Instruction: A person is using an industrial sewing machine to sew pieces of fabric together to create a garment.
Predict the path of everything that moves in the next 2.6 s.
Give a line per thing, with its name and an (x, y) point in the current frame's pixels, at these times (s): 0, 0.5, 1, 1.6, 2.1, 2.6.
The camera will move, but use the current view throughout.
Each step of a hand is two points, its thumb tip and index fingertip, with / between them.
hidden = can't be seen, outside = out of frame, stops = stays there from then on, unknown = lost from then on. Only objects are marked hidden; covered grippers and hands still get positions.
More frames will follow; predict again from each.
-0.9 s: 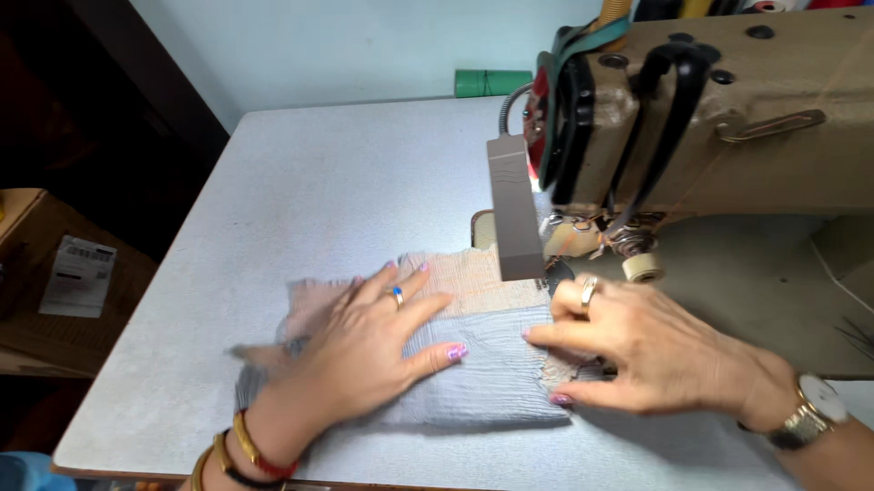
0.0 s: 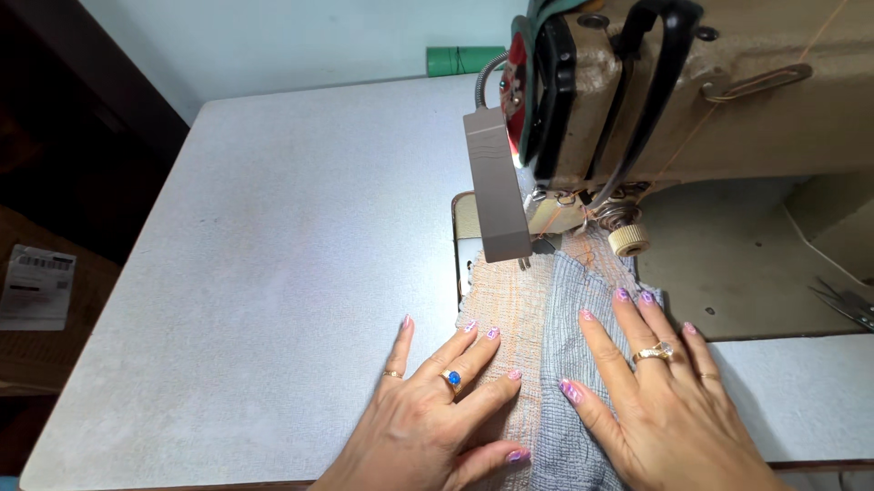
peach and blue-gray fabric piece: (546, 389) (553, 376) (567, 353) (562, 329) (558, 301) (537, 272)
left hand: (525, 457)/(511, 389) (535, 434)/(520, 358) (557, 414)/(534, 326) (540, 368)/(518, 325) (542, 360)/(524, 290) (517, 328)/(511, 267)
right hand: (571, 402)/(587, 320) (591, 344)/(585, 279) (596, 296)/(580, 237) (587, 256)/(594, 248) (580, 229)/(600, 241) (557, 338)/(548, 277)

